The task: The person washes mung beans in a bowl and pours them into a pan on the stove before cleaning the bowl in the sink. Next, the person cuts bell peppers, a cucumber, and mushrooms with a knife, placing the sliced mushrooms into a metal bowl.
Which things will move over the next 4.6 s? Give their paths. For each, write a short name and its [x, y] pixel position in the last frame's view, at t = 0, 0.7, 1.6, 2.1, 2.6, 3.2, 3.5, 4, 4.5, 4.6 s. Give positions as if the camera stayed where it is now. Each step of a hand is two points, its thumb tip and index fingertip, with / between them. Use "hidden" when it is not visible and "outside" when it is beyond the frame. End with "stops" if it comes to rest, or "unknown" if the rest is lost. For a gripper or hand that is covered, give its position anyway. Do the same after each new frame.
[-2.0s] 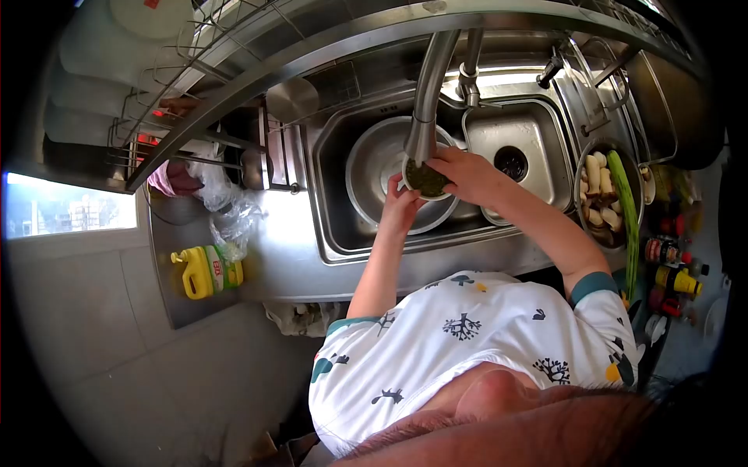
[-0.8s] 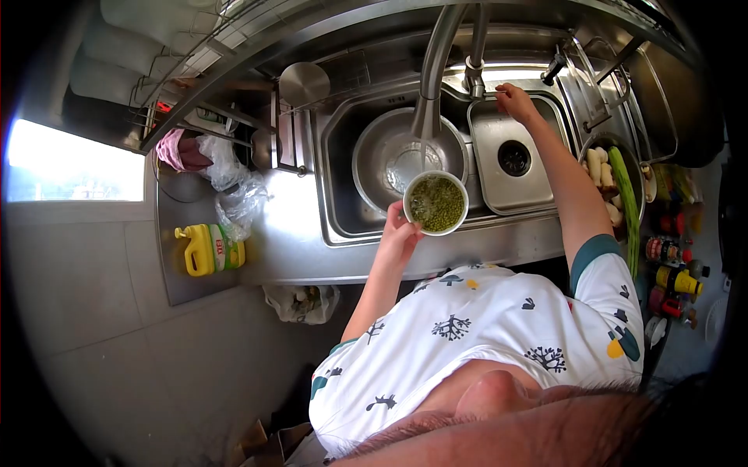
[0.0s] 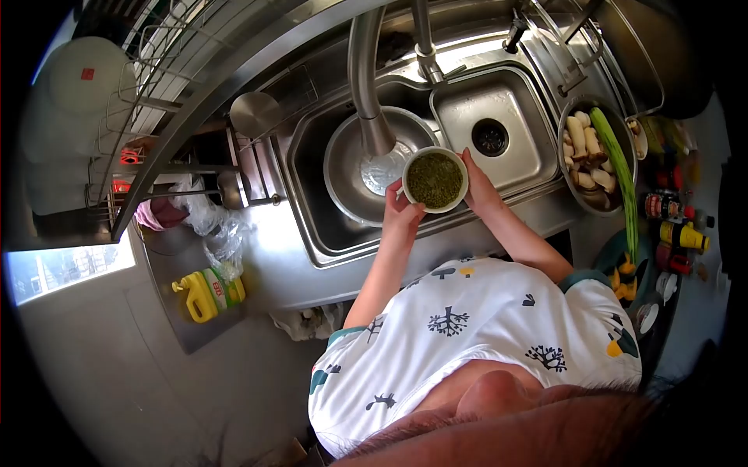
small white floral bowl: [435, 180] [454, 165] [461, 162] [457, 166] [456, 169] [461, 178] [566, 249] [638, 390] stops
green mung beans: [435, 181] [446, 164] [452, 162] [449, 165] [447, 167] [448, 171] [551, 228] [637, 373] [633, 376] [630, 377]
left hand: [421, 206]/[405, 179] [442, 188]/[424, 162] [451, 185]/[431, 157] [448, 188]/[429, 160] [449, 191]/[428, 163] [453, 194]/[433, 164] [552, 261]/[563, 224] [637, 391]/[642, 381] [635, 391]/[645, 378] [633, 387]/[644, 387]
right hand: [467, 148]/[438, 154] [488, 145]/[462, 144] [497, 149]/[476, 144] [504, 148]/[499, 133] [485, 162]/[477, 157] [528, 220]/[524, 214] [556, 319]/[552, 316] [549, 400]/[549, 397] [536, 417]/[535, 414] [536, 418]/[535, 415]

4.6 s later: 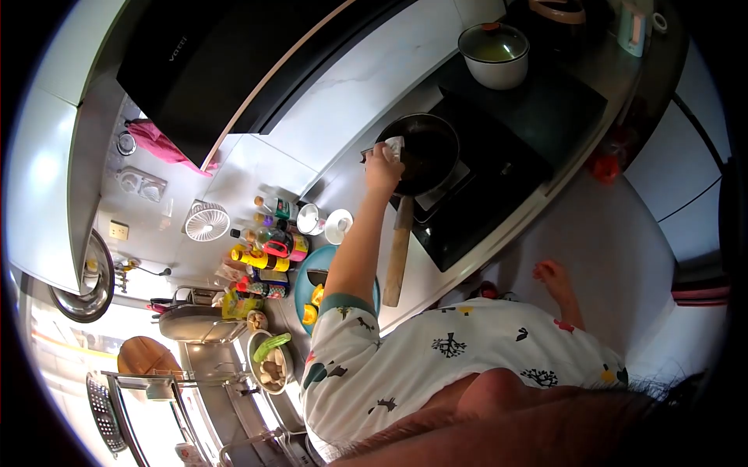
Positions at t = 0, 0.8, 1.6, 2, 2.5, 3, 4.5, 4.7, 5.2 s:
small white floral bowl: [392, 149] [377, 150] [382, 143] [300, 195] [286, 298] [289, 365] [305, 343] [307, 337] [310, 333]
green mung beans: [408, 163] [424, 160] stops
left hand: [396, 164]/[383, 144] [365, 165]/[356, 149] [374, 157]/[364, 136] [293, 216]/[297, 203] [287, 318]/[290, 309] [293, 381]/[295, 372] [302, 364]/[304, 347] [303, 358]/[305, 342] [304, 354]/[307, 338]
right hand: [539, 266]/[536, 268] [430, 171]/[427, 167] [397, 164]/[393, 160] [500, 158]/[497, 154] [505, 175]/[499, 162] [501, 171]/[507, 156] [513, 176]/[500, 166] [500, 178]/[497, 164] [392, 272]/[385, 266]

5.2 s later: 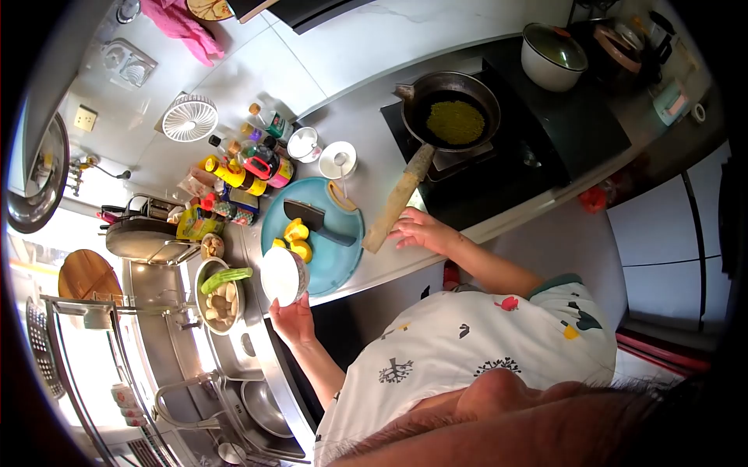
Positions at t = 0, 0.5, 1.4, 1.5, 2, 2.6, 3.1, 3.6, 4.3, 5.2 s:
small white floral bowl: [284, 276] [280, 308] [275, 410] [272, 406] [261, 419] [253, 404] [257, 417] [253, 415] [255, 412] [255, 405]
black pan with wooden handle: [451, 112] [446, 114] [388, 154] stops
metal faucet lever: hidden hidden [204, 378] [204, 378] [203, 372] [214, 376] [216, 367] stops
left hand: [274, 300]/[279, 281] [272, 334]/[276, 314] [282, 418]/[275, 410] [279, 414]/[273, 409] [265, 423]/[259, 423] [256, 410]/[252, 403] [250, 426]/[255, 419] [255, 422]/[254, 416] [257, 404]/[257, 399] [255, 413]/[253, 409]
right hand: [399, 226]/[389, 216] [392, 222]/[382, 218] [315, 339]/[317, 340] [289, 356]/[291, 357] [209, 372]/[206, 372] [223, 388]/[214, 384] [246, 412]/[246, 410] [239, 410]/[239, 410] [234, 425]/[237, 418] [204, 369]/[206, 368]

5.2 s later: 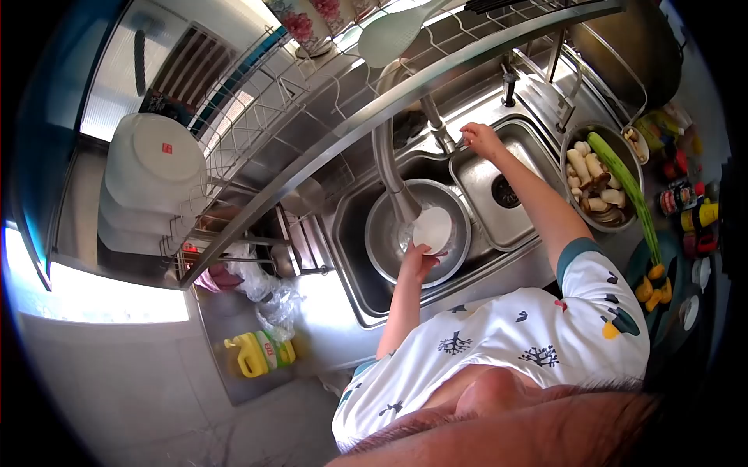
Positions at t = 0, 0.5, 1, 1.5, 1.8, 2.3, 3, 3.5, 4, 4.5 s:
small white floral bowl: [431, 230] [405, 248] [457, 246] [521, 122] outside outside outside outside outside hidden
yellow bell pepper piece: [644, 291] [644, 291] [644, 291] [644, 291] [644, 291] [644, 291] [644, 291] [644, 291] [630, 302] [489, 309]
left hand: [428, 243]/[424, 228] [410, 259]/[403, 236] [437, 250]/[442, 225] [425, 259]/[407, 236] [414, 269]/[397, 249] [412, 270]/[400, 254] [554, 262]/[553, 261] [634, 292]/[641, 272] [628, 303]/[627, 289] [462, 290]/[492, 288]
right hand: [464, 134]/[461, 134] [458, 215]/[455, 198] [474, 273]/[469, 236] [544, 192]/[579, 121] outside outside [584, 352]/[582, 351] [626, 370]/[626, 368] [636, 321]/[643, 309] [506, 312]/[501, 301]

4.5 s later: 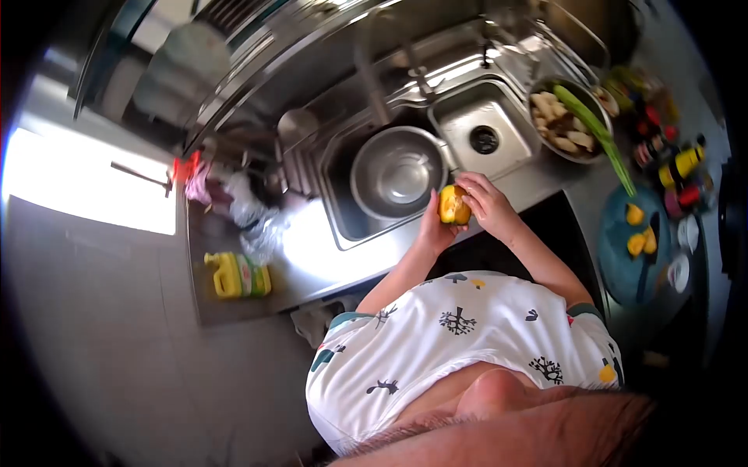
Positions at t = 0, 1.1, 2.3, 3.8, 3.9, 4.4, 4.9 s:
yellow bell pepper piece: [455, 205] [278, 320] [264, 338] [270, 323] [291, 312] [582, 226] [665, 223]
left hand: [430, 190]/[458, 191] [284, 325]/[288, 308] [265, 335]/[273, 323] [281, 322]/[281, 312] [300, 310]/[295, 300] [563, 224]/[562, 217] [639, 235]/[646, 225]
right hand: [467, 194]/[461, 182] [294, 318]/[293, 314] [295, 335]/[294, 333] [324, 323]/[317, 319] [336, 304]/[334, 301] [581, 264]/[578, 262] [618, 296]/[616, 293]

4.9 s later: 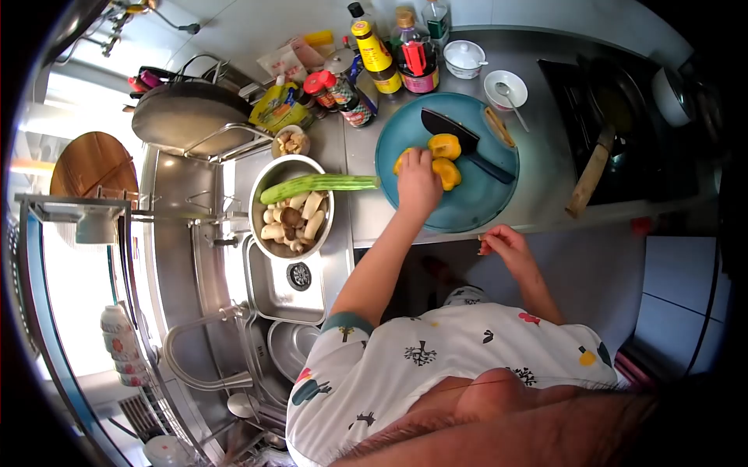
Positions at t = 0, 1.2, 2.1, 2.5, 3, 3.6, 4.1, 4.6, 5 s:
yellow bell pepper piece: [416, 162] [420, 200] stops
yellow bell pepper piece: [444, 146] [341, 424] outside outside outside outside outside [356, 456] [290, 395]
metal faucet lever: hidden hidden hidden hidden hidden hidden hidden [231, 332] [241, 312]
left hand: [434, 169]/[427, 154] [346, 425]/[323, 412] outside outside outside outside outside [354, 454]/[350, 449] [291, 393]/[286, 389]
right hand: [489, 237]/[484, 238] [339, 428]/[332, 429] outside outside outside outside outside [272, 361]/[267, 355] [247, 313]/[249, 306]

